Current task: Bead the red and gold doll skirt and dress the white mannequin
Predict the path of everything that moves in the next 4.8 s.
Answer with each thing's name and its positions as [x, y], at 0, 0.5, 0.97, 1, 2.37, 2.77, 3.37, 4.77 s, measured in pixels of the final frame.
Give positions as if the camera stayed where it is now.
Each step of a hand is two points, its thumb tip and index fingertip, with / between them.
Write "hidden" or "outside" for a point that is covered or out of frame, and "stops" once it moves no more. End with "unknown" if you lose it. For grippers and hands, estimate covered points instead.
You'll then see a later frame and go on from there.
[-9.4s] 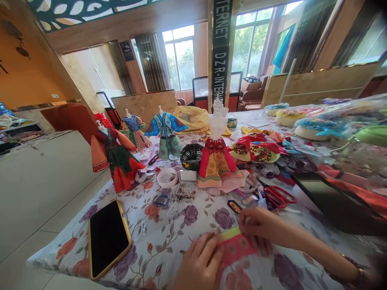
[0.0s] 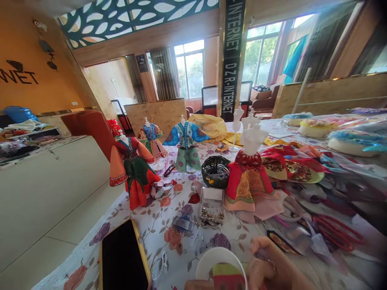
white tape roll: hidden hidden [184, 208] [184, 205] [178, 189] stops

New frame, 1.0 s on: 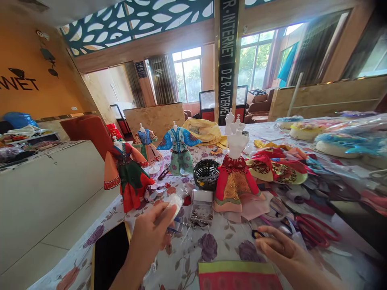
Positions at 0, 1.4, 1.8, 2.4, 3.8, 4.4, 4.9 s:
white tape roll: [172, 207] [170, 192] stops
left hand: [176, 206]/[177, 214] [196, 208]/[198, 217] [196, 210]/[199, 215] [194, 211]/[200, 214] [245, 221]/[252, 216] [245, 234]/[256, 237] [244, 238]/[256, 239]

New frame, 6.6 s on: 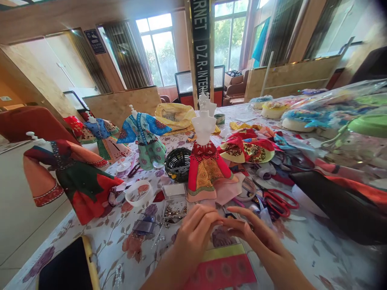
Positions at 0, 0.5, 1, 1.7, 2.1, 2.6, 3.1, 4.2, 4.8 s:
left hand: [217, 220]/[224, 222] [212, 212]/[218, 218] [206, 209]/[211, 216] [228, 224]/[226, 232] [231, 227]/[229, 229] [234, 236]/[238, 234] [233, 239]/[238, 234] outside outside/[247, 288]

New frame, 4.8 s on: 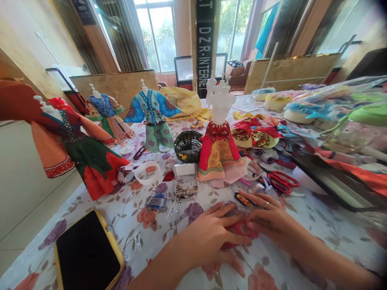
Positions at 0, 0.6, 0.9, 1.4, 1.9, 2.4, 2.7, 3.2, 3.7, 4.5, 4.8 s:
left hand: [251, 274]/[256, 244] [250, 277]/[255, 245] [250, 277]/[253, 246] [250, 276]/[252, 246] [251, 281]/[252, 246] [249, 285]/[254, 246] [249, 289]/[253, 245] [250, 289]/[252, 249] outside/[251, 248] [249, 288]/[253, 250] [249, 288]/[251, 246]
right hand: [247, 221]/[248, 228] [242, 224]/[246, 229] [241, 224]/[245, 228] [242, 224]/[246, 231] [246, 219]/[246, 224] [246, 222]/[245, 226] [248, 220]/[244, 226] [246, 223]/[243, 227] [246, 223]/[243, 228] [248, 230]/[237, 225] [253, 227]/[240, 229]

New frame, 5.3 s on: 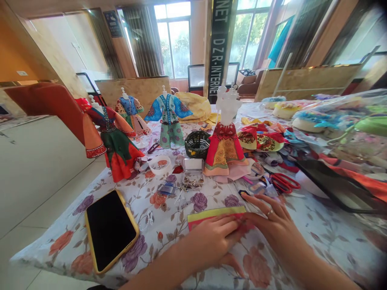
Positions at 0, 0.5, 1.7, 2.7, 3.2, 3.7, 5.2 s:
left hand: [249, 269]/[249, 229] [250, 279]/[248, 230] [255, 277]/[246, 231] [251, 282]/[248, 238] [250, 283]/[251, 245] outside/[251, 250] outside/[250, 250]
right hand: [253, 220]/[241, 216] [250, 215]/[243, 217] [247, 215]/[242, 216] [250, 212]/[243, 212] [249, 219]/[240, 217] [249, 216]/[242, 219] [251, 219]/[241, 220]

